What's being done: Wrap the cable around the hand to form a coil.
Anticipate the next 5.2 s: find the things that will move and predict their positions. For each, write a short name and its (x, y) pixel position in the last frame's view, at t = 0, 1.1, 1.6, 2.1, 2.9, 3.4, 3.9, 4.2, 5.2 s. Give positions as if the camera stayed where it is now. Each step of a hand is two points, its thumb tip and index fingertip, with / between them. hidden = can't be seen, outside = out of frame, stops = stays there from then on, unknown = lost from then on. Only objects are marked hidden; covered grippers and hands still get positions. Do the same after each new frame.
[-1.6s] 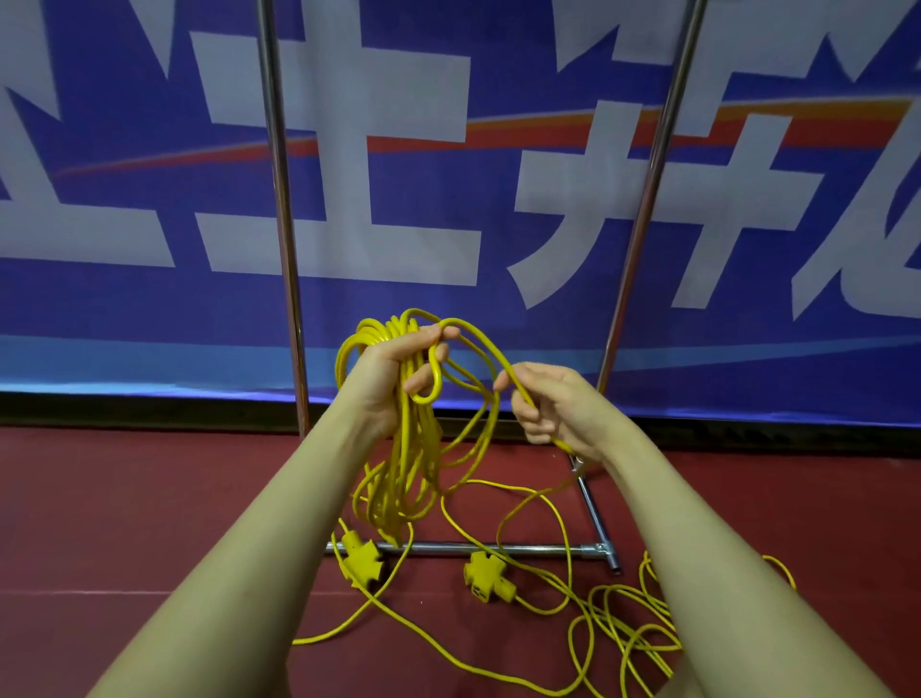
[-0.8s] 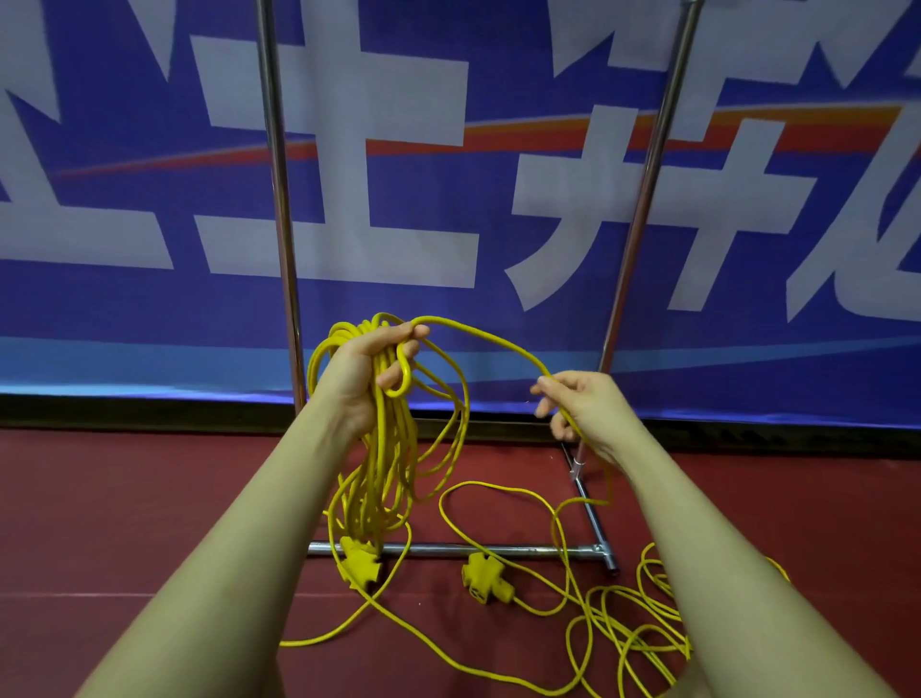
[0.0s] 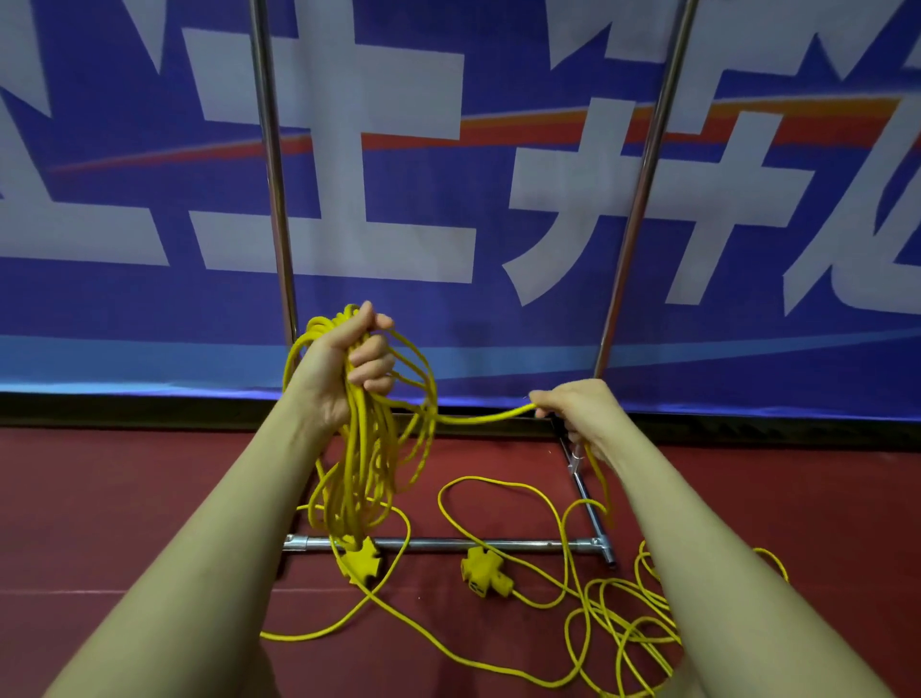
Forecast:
yellow extension cable: (367, 429) (450, 469) (428, 430) (414, 425) (436, 446) (444, 435) (418, 435) (418, 432) (414, 429)
left hand: (383, 304)/(395, 322) (499, 428)/(518, 425) (441, 338)/(453, 330) (411, 321)/(421, 312) (482, 393)/(502, 403) (460, 339)/(477, 339) (414, 318)/(436, 317) (418, 320)/(429, 314) (418, 318)/(426, 317)
right hand: (528, 395)/(537, 414) (559, 367)/(562, 348) (480, 425)/(479, 433) (460, 399)/(441, 413) (504, 341)/(503, 348) (492, 377)/(484, 398) (457, 387)/(454, 398) (454, 387)/(446, 388) (455, 390)/(452, 412)

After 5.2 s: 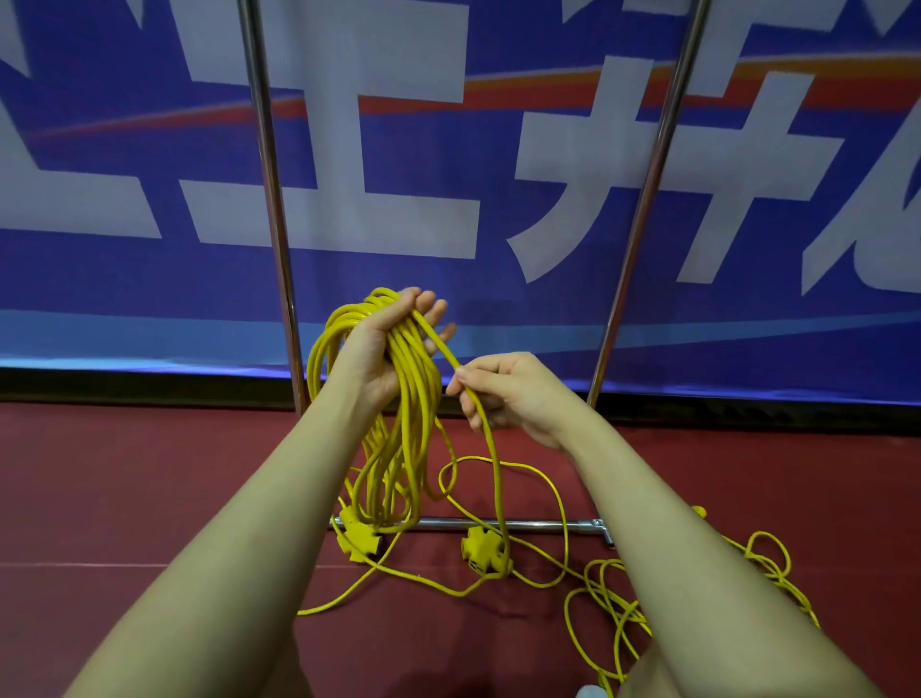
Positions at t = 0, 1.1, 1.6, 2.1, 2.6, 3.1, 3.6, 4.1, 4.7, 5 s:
yellow extension cable: (410, 410) (416, 433) (463, 426) (435, 409) (412, 421) (460, 429) (435, 406) (404, 412) (429, 423) (445, 414)
left hand: (415, 293)/(423, 291) (471, 415)/(490, 409) (505, 384)/(519, 372) (440, 300)/(444, 284) (452, 358)/(465, 354) (511, 389)/(529, 381) (442, 305)/(446, 293) (419, 308)/(431, 300) (478, 368)/(496, 379) (471, 331)/(483, 330)
right hand: (454, 370)/(451, 393) (548, 287)/(517, 304) (593, 284)/(557, 295) (469, 377)/(461, 375) (562, 303)/(563, 298) (573, 307)/(576, 298) (487, 349)/(476, 375) (509, 314)/(505, 324) (528, 311)/(508, 306) (517, 330)/(504, 344)

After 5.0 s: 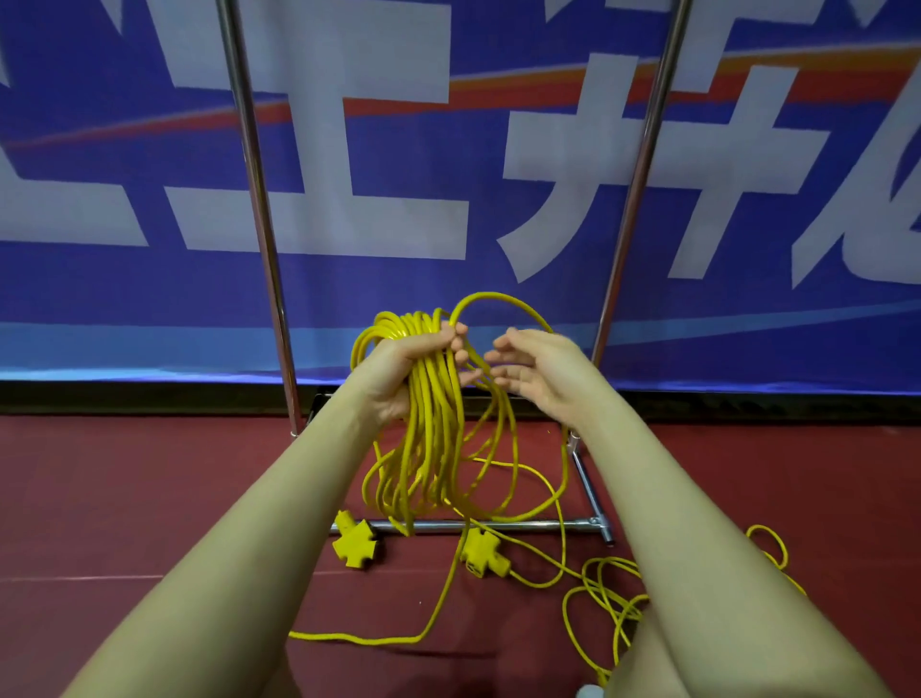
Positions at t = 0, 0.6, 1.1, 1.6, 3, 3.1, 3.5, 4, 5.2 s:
yellow extension cable: (435, 417) (405, 412) (410, 394) (412, 404) (458, 420) (452, 412) (417, 409) (415, 428) (436, 416)
left hand: (458, 333)/(470, 332) (405, 298)/(413, 292) (395, 271)/(398, 272) (402, 280)/(410, 288) (502, 366)/(506, 358) (483, 337)/(492, 330) (435, 301)/(436, 295) (464, 384)/(476, 379) (430, 306)/(423, 297)
right hand: (505, 330)/(492, 345) (435, 372)/(433, 377) (447, 374)/(447, 389) (473, 384)/(487, 411) (566, 296)/(527, 314) (551, 314)/(525, 328) (452, 377)/(454, 372) (552, 294)/(532, 293) (486, 360)/(468, 375)

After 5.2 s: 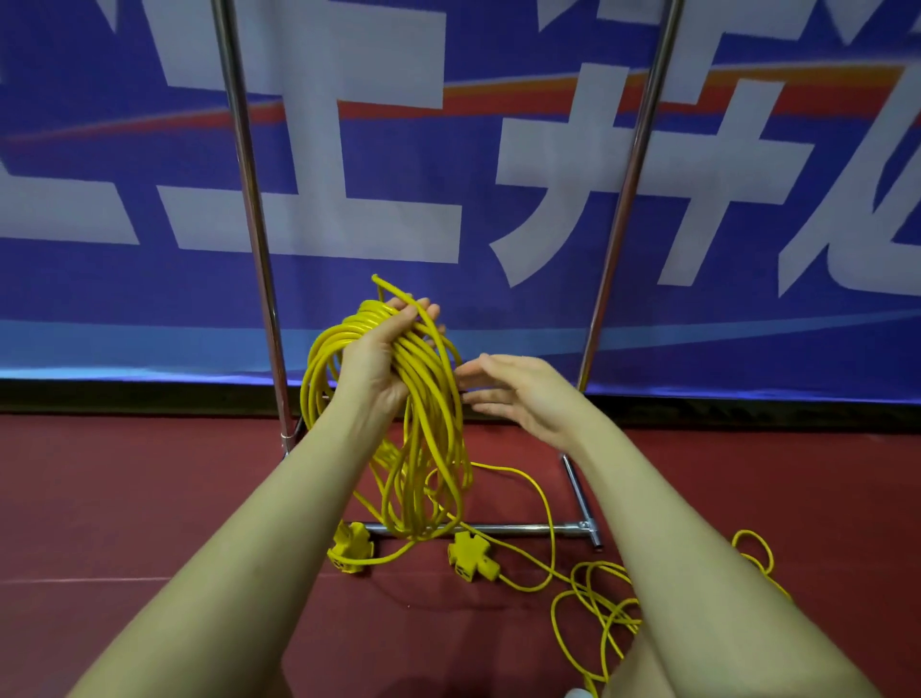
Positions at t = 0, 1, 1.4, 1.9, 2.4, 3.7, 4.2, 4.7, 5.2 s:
yellow extension cable: (424, 417) (397, 428) (437, 440) (426, 420) (414, 423) (400, 420) (405, 415) (406, 426) (405, 425)
left hand: (420, 309)/(413, 299) (437, 388)/(449, 377) (482, 413)/(498, 403) (437, 324)/(439, 312) (426, 317)/(444, 307) (393, 295)/(391, 295) (385, 288)/(384, 288) (371, 277)/(377, 280) (357, 270)/(365, 279)
right hand: (475, 362)/(456, 377) (543, 305)/(548, 303) (553, 313)/(559, 307) (465, 389)/(463, 393) (461, 359)/(461, 378) (437, 393)/(449, 389) (406, 389)/(397, 387) (399, 397)/(392, 398) (383, 399)/(389, 391)

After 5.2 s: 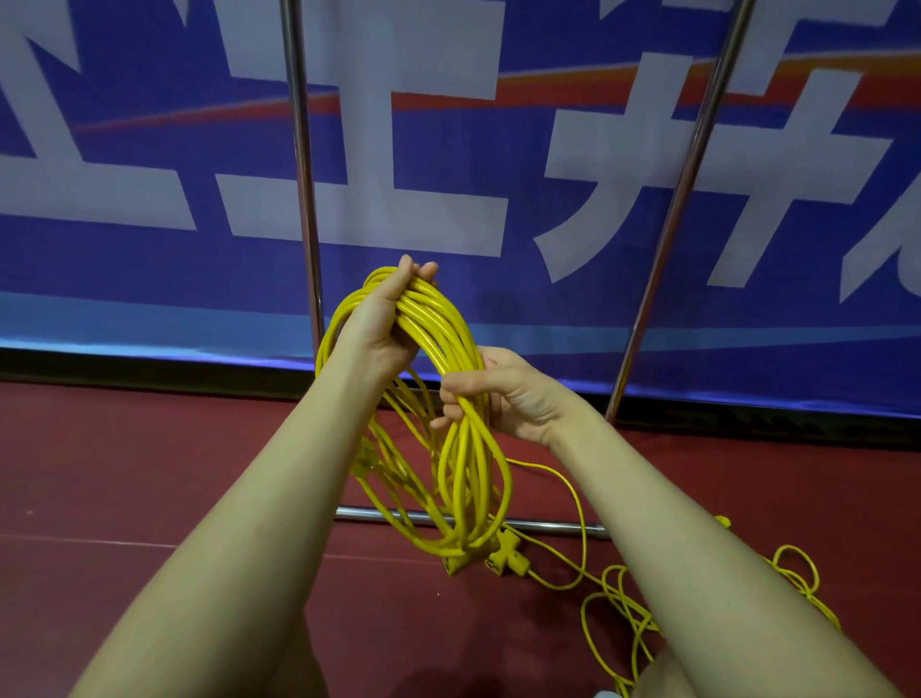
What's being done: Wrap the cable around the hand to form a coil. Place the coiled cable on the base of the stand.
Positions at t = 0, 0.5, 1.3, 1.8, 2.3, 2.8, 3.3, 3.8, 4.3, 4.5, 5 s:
yellow extension cable: (458, 414) (468, 417) (504, 446) (486, 434) (483, 406) (465, 412) (453, 418) (436, 421) (390, 456) (383, 470) (380, 496)
left hand: (414, 259)/(422, 268) (405, 254)/(438, 274) (478, 410)/(463, 300) (470, 370)/(433, 358) (438, 306)/(420, 323) (421, 368)/(401, 377) (384, 308)/(369, 340) (374, 290)/(359, 328) (360, 400)/(344, 420) (355, 429)/(337, 448) (347, 460)/(328, 451)
right hand: (440, 387)/(445, 379) (445, 382)/(447, 373) (504, 385)/(513, 379) (505, 366)/(494, 358) (514, 412)/(502, 397) (522, 361)/(527, 355) (519, 394)/(515, 375) (502, 329)/(494, 333) (426, 413)/(428, 418) (410, 431)/(411, 436) (397, 452)/(399, 446)

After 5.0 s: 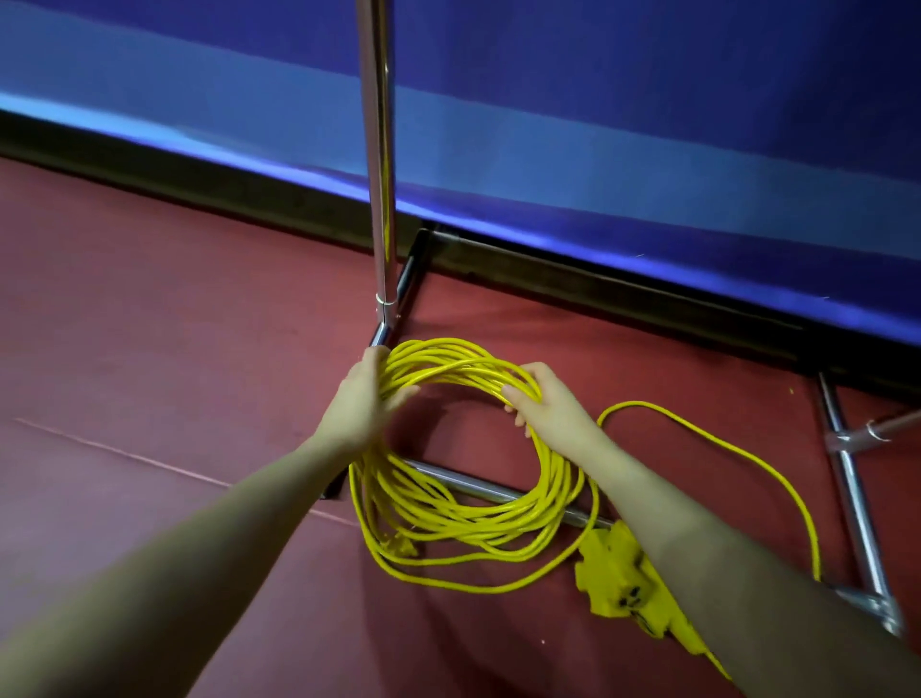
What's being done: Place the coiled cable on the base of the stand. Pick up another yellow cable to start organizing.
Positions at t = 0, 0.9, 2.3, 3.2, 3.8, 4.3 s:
yellow extension cable: (468, 463) (460, 480) stops
yellow extension cable: (770, 475) (770, 475) (770, 475) outside outside outside
left hand: (418, 388)/(387, 360) (422, 405)/(413, 363) (896, 611)/(867, 556) (817, 670)/(779, 653) outside unknown
right hand: (504, 389)/(509, 378) (489, 407)/(498, 362) outside (878, 666)/(839, 647) outside unknown

